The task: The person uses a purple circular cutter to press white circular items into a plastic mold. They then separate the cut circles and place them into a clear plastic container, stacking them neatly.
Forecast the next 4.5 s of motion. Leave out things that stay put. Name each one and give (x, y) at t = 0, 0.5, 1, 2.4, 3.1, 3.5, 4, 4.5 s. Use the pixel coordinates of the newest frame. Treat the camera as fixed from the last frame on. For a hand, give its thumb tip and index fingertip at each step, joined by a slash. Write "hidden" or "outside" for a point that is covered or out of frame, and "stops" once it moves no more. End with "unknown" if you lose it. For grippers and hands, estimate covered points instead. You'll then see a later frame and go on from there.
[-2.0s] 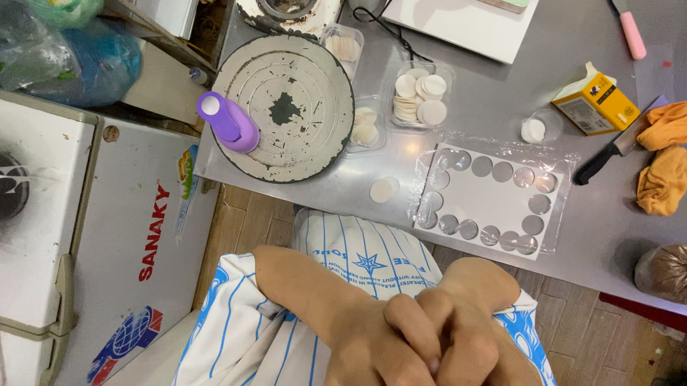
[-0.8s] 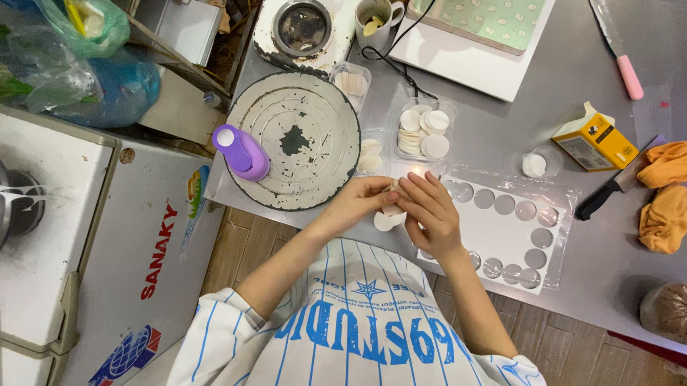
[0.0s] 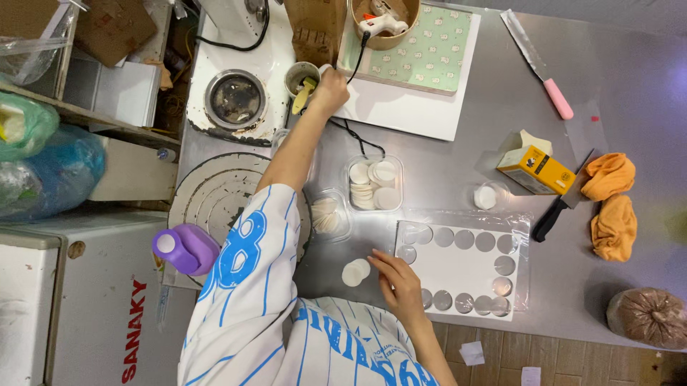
small bunch of white discs: (356, 272) (356, 272) (356, 269) (360, 273) (359, 335) (361, 326) (364, 325) (376, 337)
left hand: (343, 87)/(338, 82) (337, 107)/(337, 95) (327, 311)/(318, 295) (351, 281)/(348, 259) (340, 334)/(339, 321) (317, 300)/(299, 284) (336, 320)/(328, 285) (303, 288)/(300, 266)
right hand: (383, 274)/(372, 258) (384, 262)/(377, 248) (358, 272)/(367, 246) (373, 276)/(365, 262) (369, 329)/(373, 313) (374, 324)/(379, 314) (380, 318)/(384, 308) (381, 314)/(383, 301)

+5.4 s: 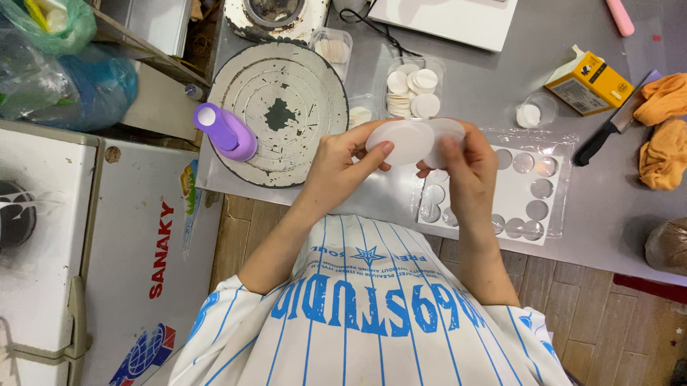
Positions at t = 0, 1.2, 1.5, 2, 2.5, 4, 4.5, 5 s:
small bunch of white discs: (415, 143) (433, 146) (429, 139) (406, 157) (398, 177) hidden hidden hidden
left hand: (388, 148)/(397, 125) (420, 154)/(422, 120) (418, 147)/(413, 114) (403, 161)/(410, 144) (390, 180)/(404, 158) (425, 99)/(414, 93) (403, 117)/(408, 96) (395, 90)/(400, 86)
right hand: (448, 139)/(438, 128) (473, 136)/(441, 114) (500, 141)/(472, 107) (445, 144)/(413, 141) (418, 176)/(388, 170) (443, 154)/(439, 151) (442, 145)/(447, 138) (432, 151)/(436, 144)

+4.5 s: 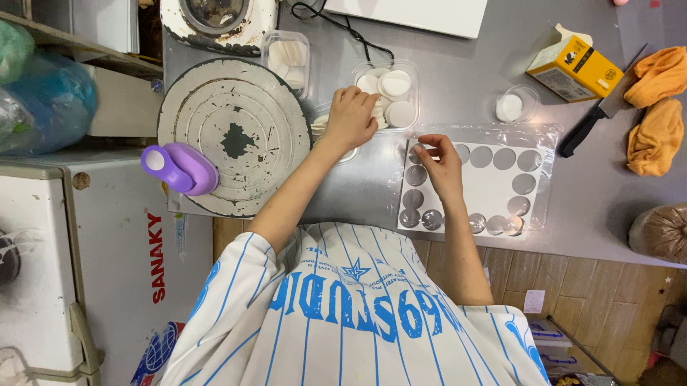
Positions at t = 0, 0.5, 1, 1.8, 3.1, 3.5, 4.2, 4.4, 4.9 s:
left hand: (374, 119)/(376, 95) (360, 92)/(366, 88) (392, 83)/(407, 69) (387, 99)/(423, 50) (393, 88)/(410, 54) (374, 122)/(380, 95) (407, 111)/(398, 89) (393, 92)/(395, 81) (392, 99)/(395, 95)
right hand: (415, 149)/(421, 140) (406, 154)/(410, 145) (410, 134)/(422, 108) (383, 128)/(405, 98) (390, 93)/(394, 91) (408, 101)/(416, 91) (362, 147)/(379, 131) (371, 148)/(386, 134) (410, 110)/(418, 90)

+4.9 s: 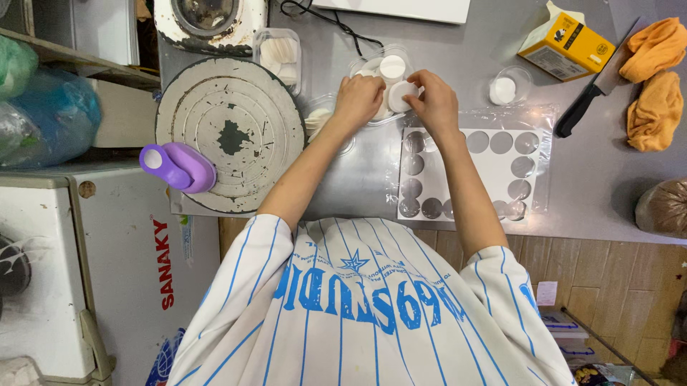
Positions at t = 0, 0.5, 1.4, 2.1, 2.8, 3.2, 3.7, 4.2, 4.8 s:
clear plastic container of white discs: (382, 86) (386, 89) (384, 95) (385, 101) stops
stack of white discs: hidden hidden hidden hidden (381, 106) (369, 173) (359, 191) (358, 191) (377, 177)
left hand: (384, 86)/(387, 83) (371, 78)/(381, 66) (378, 116)/(385, 99) (391, 124)/(384, 114) (383, 119)/(384, 92) (367, 179)/(369, 161) (357, 200)/(363, 165) (352, 193)/(364, 169) (370, 185)/(380, 165)
right hand: (402, 97)/(409, 76) (386, 117)/(402, 83) (386, 122)/(401, 75) (391, 144)/(408, 113) (396, 137)/(409, 113) (380, 176)/(381, 166) (394, 123)/(400, 108) (360, 127)/(356, 117) (391, 151)/(361, 154)

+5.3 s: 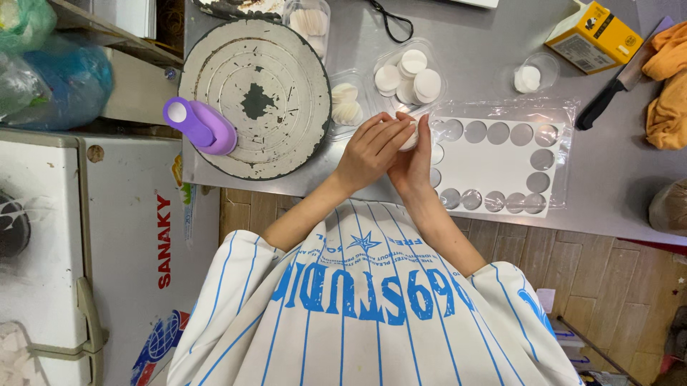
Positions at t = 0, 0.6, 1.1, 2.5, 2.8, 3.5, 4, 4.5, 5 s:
clear plastic container of white discs: (409, 79) (409, 79) (395, 77) (393, 85) (394, 85) (395, 86) (393, 85) (396, 84) (400, 83)
stack of white discs: (408, 136) (447, 134) (420, 128) (411, 137) stops
left hand: (399, 143)/(410, 125) (415, 95)/(410, 72) (413, 81)/(390, 65) (408, 64)/(397, 85) (417, 67)/(398, 93) (417, 77)/(398, 82) (407, 66)/(397, 64) (414, 85)/(403, 77) (420, 83)/(414, 59)
right hand: (428, 119)/(399, 117) (467, 112)/(450, 114) (423, 99)/(416, 99) (417, 110)/(408, 117) stops

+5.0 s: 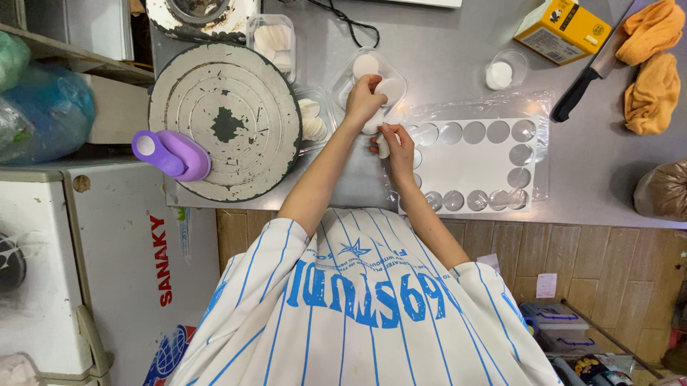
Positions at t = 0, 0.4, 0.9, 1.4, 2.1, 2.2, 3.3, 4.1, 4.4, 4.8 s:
left hand: (391, 89)/(383, 65) (384, 95)/(370, 74) (373, 77)/(371, 75) (370, 62)/(370, 66) (369, 114)/(371, 85) (376, 89)/(366, 65) (374, 60)/(363, 63) (361, 74)/(372, 50) (353, 77)/(356, 76) (354, 76)/(361, 63)
right hand: (384, 117)/(377, 125) (380, 117)/(373, 124) (379, 118)/(372, 124) (376, 118)/(381, 98) (376, 119)/(377, 102) (375, 119)/(377, 102) (366, 124)/(365, 109) stops

